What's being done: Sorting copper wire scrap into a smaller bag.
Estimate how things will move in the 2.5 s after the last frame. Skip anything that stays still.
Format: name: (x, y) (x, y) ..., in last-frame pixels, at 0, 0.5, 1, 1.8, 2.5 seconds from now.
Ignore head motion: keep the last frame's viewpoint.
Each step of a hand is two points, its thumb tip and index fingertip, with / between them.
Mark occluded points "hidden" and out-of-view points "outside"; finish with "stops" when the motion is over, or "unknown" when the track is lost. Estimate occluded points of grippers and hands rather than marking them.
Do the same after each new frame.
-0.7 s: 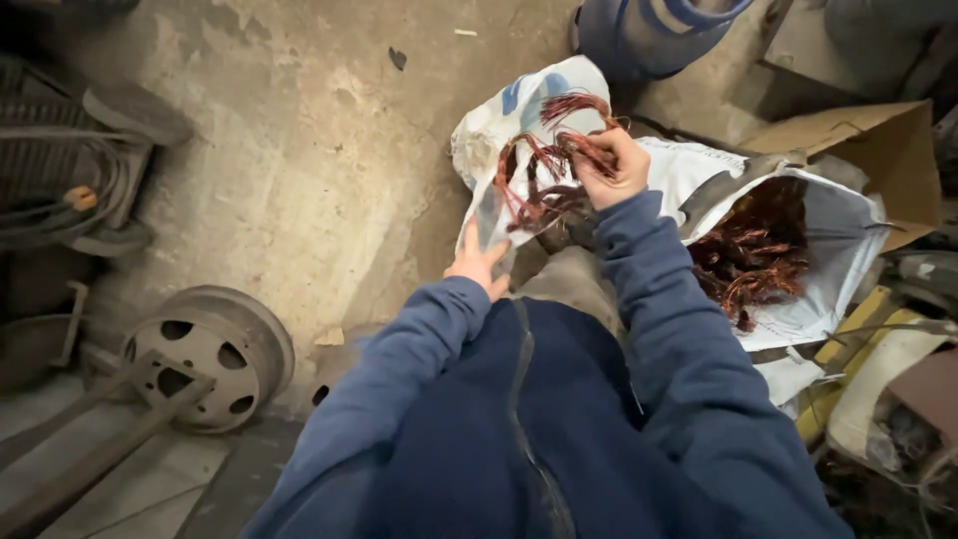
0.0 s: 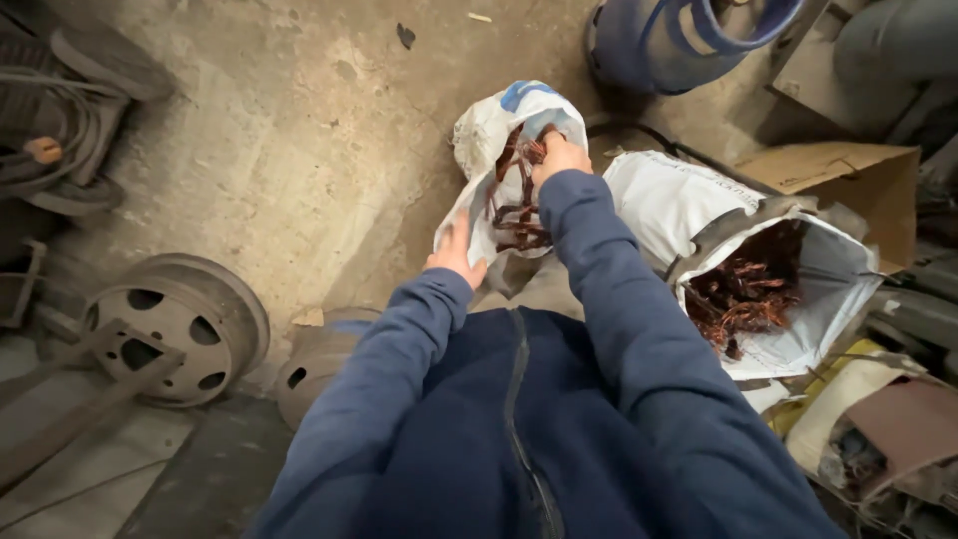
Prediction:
small white plastic bag with blue print: (509, 168) (498, 177) (508, 167) (442, 199) (482, 204)
left hand: (486, 264)/(465, 214) (484, 288)/(500, 266) (474, 281)/(489, 249) (414, 289)/(420, 285) (425, 288)/(420, 266)
right hand: (539, 161)/(545, 138) (501, 123)/(538, 93) (564, 158)/(594, 124) (549, 231)/(558, 233) (546, 250)/(560, 250)

